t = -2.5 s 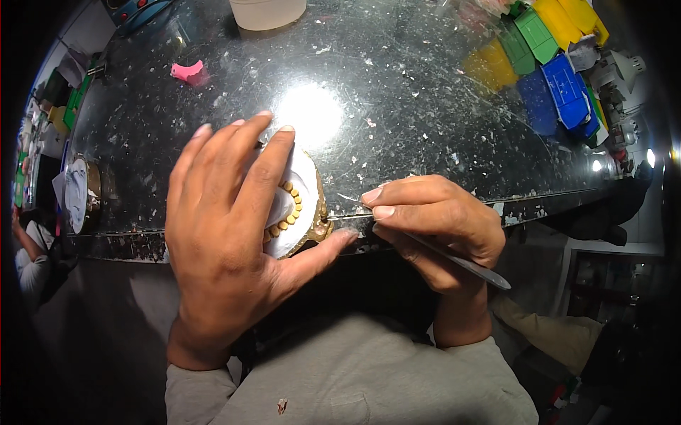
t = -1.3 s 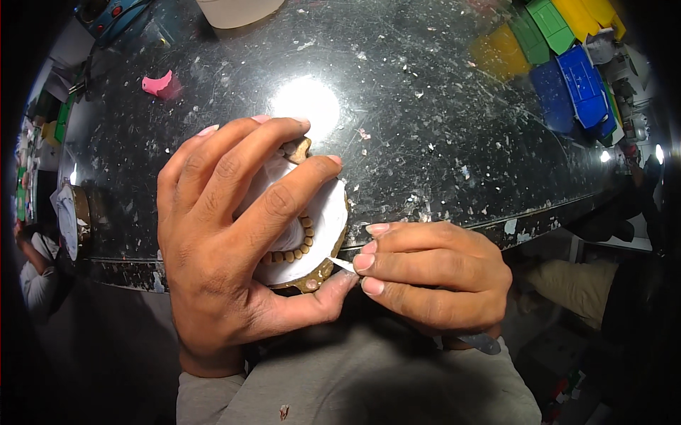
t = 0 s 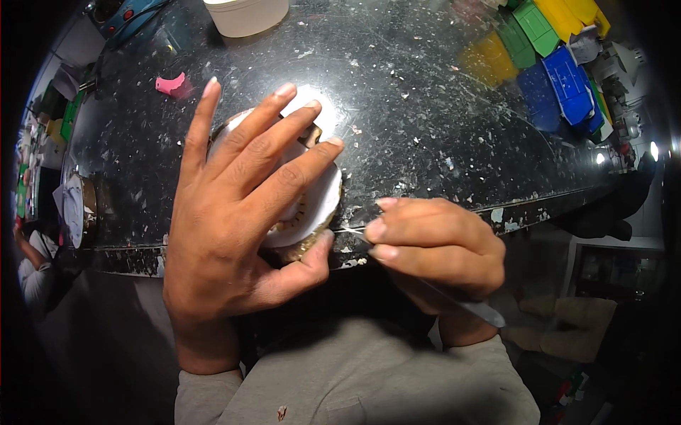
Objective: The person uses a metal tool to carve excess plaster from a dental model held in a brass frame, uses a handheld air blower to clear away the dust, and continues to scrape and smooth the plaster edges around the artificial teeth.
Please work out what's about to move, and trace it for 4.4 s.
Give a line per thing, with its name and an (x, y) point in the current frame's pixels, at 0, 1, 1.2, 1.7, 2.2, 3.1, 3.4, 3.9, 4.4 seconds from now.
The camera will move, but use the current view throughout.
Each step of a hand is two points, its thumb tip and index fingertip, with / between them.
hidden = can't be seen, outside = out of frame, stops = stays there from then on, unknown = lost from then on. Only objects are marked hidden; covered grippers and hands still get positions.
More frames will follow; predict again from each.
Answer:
metal carving tool: (424, 278) (400, 284) (401, 282) (401, 278) (411, 291) (403, 292) (401, 291) (399, 290) (406, 292)
left hand: (300, 239)/(327, 147) (308, 245)/(326, 175) (310, 243)/(326, 177) (313, 229)/(324, 177) (320, 243)/(317, 119) (312, 261)/(340, 158) (323, 258)/(338, 159) (321, 255)/(338, 162) (316, 255)/(339, 169)
right hand: (373, 256)/(384, 249) (359, 267)/(361, 255) (360, 264)/(363, 253) (360, 247)/(364, 237) (358, 267)/(365, 263) (356, 270)/(360, 262) (358, 273)/(361, 264) (359, 269)/(363, 261) (364, 272)/(364, 260)

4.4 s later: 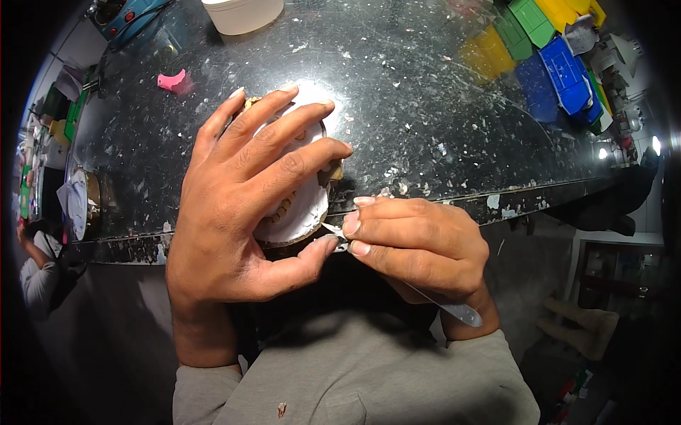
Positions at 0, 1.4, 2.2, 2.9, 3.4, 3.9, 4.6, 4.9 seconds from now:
metal carving tool: (401, 276) (403, 271) (402, 270) (396, 272) (431, 206) stops
right hand: (359, 255)/(359, 243) (355, 241)/(360, 228) (353, 238)/(357, 227) (356, 238)/(359, 227) (369, 213)/(370, 200) (363, 208)/(365, 198) stops

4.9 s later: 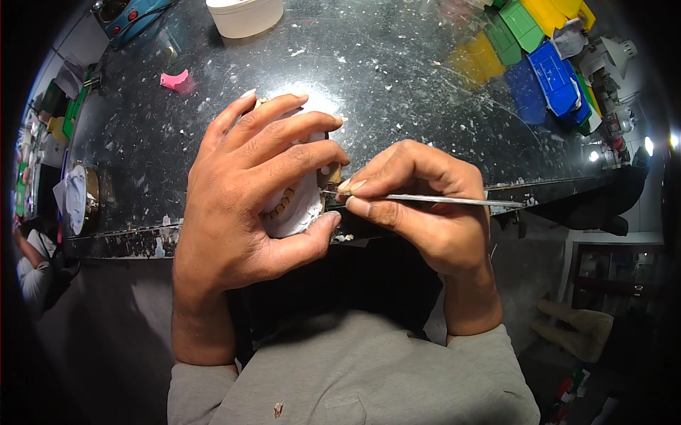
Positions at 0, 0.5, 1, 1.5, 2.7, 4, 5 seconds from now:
metal carving tool: (421, 198) (433, 174) (455, 185) (443, 196) (399, 221) (411, 210) (426, 188)
left hand: (314, 221)/(335, 160) (308, 232)/(324, 130) (289, 265)/(227, 99) (281, 284)/(217, 111) (295, 279)/(235, 121) (107, 183)/(128, 214) (196, 192)/(165, 92)
right hand: (359, 203)/(363, 193) (368, 183)/(373, 173) (415, 181)/(434, 169) (401, 197)/(426, 177) (352, 208)/(367, 179) (378, 196)/(390, 166) (380, 163)/(384, 142)

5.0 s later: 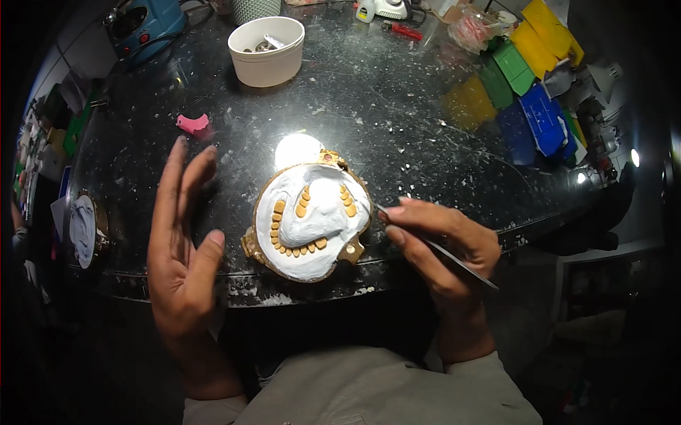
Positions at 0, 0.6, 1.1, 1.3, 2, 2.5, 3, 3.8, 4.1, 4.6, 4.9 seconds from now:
plaster dental model in brass frame: (311, 220) (317, 218) (317, 217) (318, 218) (320, 239) (326, 249) (325, 239) stops
metal carving tool: (437, 246) (412, 219) (422, 216) (428, 212) (472, 202) (496, 182) (500, 187) (482, 190) stops
left hand: (232, 248)/(195, 142) (323, 292)/(268, 187) (319, 289)/(267, 185) (320, 289)/(267, 185) (315, 319)/(274, 201) (312, 334)/(274, 209) (322, 326)/(279, 220) (328, 315)/(279, 235) (322, 317)/(277, 240) (316, 315)/(272, 253) (316, 318)/(273, 263)
right hand: (398, 225)/(403, 208) (377, 202)/(375, 188) (380, 201)/(382, 181) (387, 196)/(390, 178) (438, 200)/(460, 178) (488, 214)/(499, 171) (488, 190)/(499, 144) (458, 182)/(469, 149) unknown

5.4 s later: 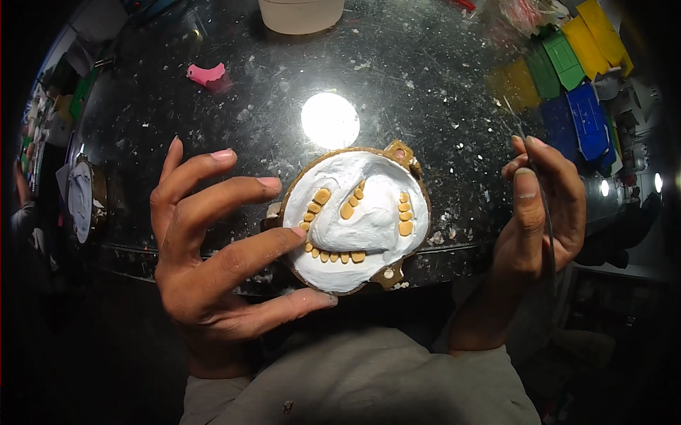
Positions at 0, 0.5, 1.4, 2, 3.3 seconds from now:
metal carving tool: (542, 192) (541, 193) (538, 205) (409, 304) (471, 232)
left hand: (334, 306)/(287, 240) (335, 309)/(291, 242) (330, 291)/(303, 254) (350, 305)/(308, 193) (311, 282)/(300, 232)
right hand: (515, 176)/(533, 139) (514, 176)/(532, 140) (515, 302)/(481, 215) (355, 301)/(365, 288) (415, 249)/(430, 226)

